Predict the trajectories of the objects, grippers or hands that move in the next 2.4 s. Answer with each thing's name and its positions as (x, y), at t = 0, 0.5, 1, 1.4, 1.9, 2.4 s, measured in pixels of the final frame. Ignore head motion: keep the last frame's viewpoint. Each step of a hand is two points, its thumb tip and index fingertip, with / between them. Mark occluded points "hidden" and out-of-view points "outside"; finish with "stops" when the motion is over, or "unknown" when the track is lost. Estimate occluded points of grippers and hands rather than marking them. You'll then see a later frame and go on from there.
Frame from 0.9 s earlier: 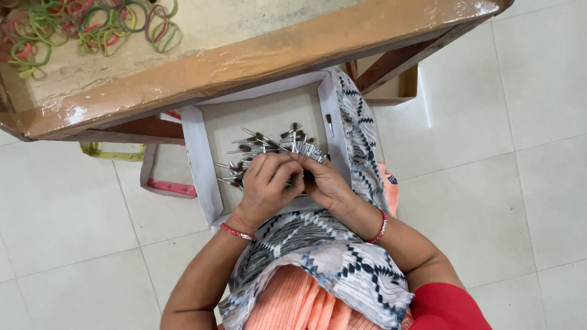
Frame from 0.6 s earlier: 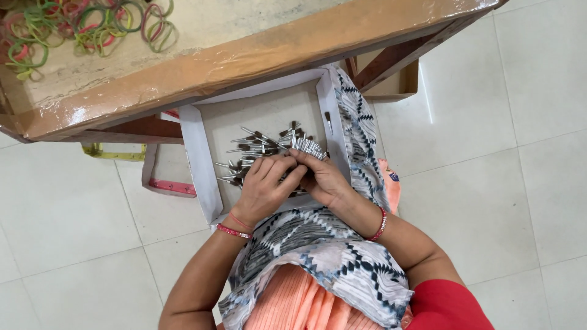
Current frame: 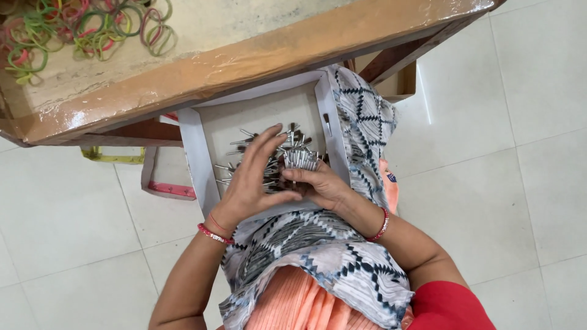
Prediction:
bundle of small metal-handled brushes: (300, 163) (310, 180) (309, 163) (307, 158) (312, 163) (305, 160)
left hand: (295, 183)/(282, 139) (306, 209)/(312, 166) (245, 146)/(250, 133) (254, 161)/(252, 151) (262, 163)/(269, 150) (285, 190)/(295, 175)
right hand: (290, 173)/(286, 161) (293, 188)/(285, 175) (301, 164)/(297, 162) (299, 162)/(295, 158) (304, 167)/(300, 162) (298, 162)/(294, 162)

